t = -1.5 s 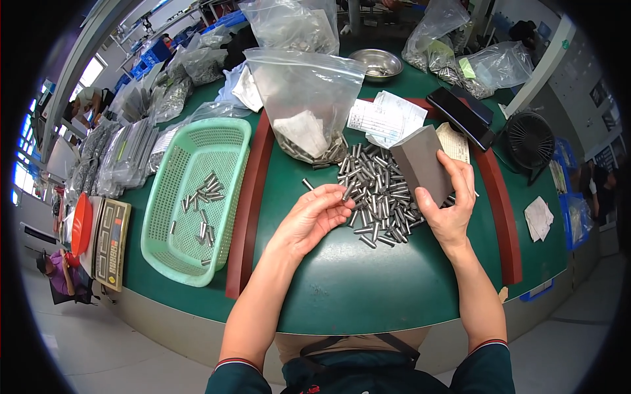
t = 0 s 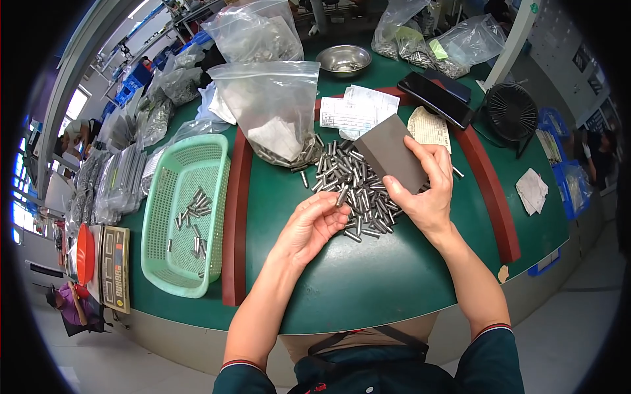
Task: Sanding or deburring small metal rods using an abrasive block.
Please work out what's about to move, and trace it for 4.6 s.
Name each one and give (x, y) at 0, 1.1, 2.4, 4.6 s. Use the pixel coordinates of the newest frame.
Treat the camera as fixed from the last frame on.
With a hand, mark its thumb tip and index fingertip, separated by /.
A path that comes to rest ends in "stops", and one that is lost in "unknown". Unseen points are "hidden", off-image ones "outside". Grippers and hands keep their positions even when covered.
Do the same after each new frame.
left hand: (330, 200)/(335, 198) (327, 196)/(336, 191) (337, 203)/(347, 203) (340, 204)/(347, 195)

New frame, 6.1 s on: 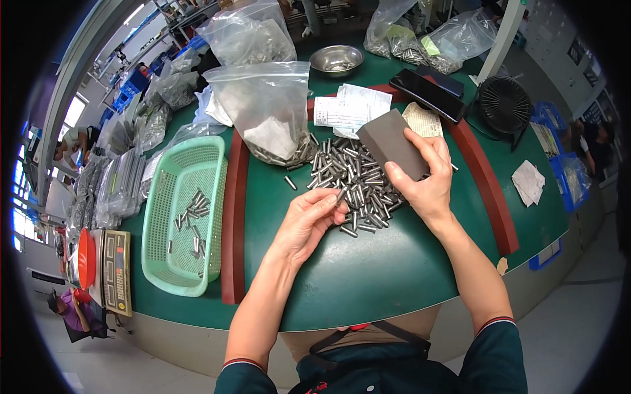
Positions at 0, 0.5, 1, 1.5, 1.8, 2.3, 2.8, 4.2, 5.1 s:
dark gray abrasive block: (392, 147) (384, 153) (351, 187) (400, 152) stops
small metal rod: (341, 196) (339, 194) (348, 187) (357, 180) (357, 174) (357, 173) (356, 171) (351, 169) (346, 170)
left hand: (331, 198)/(341, 196) (326, 194)/(338, 190) (337, 199)/(341, 193) (350, 189)/(355, 184) (351, 183)/(354, 180) (350, 179)/(352, 177) (349, 178)/(352, 175) (344, 175)/(344, 177) (338, 175)/(342, 175)
right hand: (383, 168)/(404, 134) (383, 174)/(398, 138) (358, 206)/(373, 151) (406, 166)/(409, 133) stops

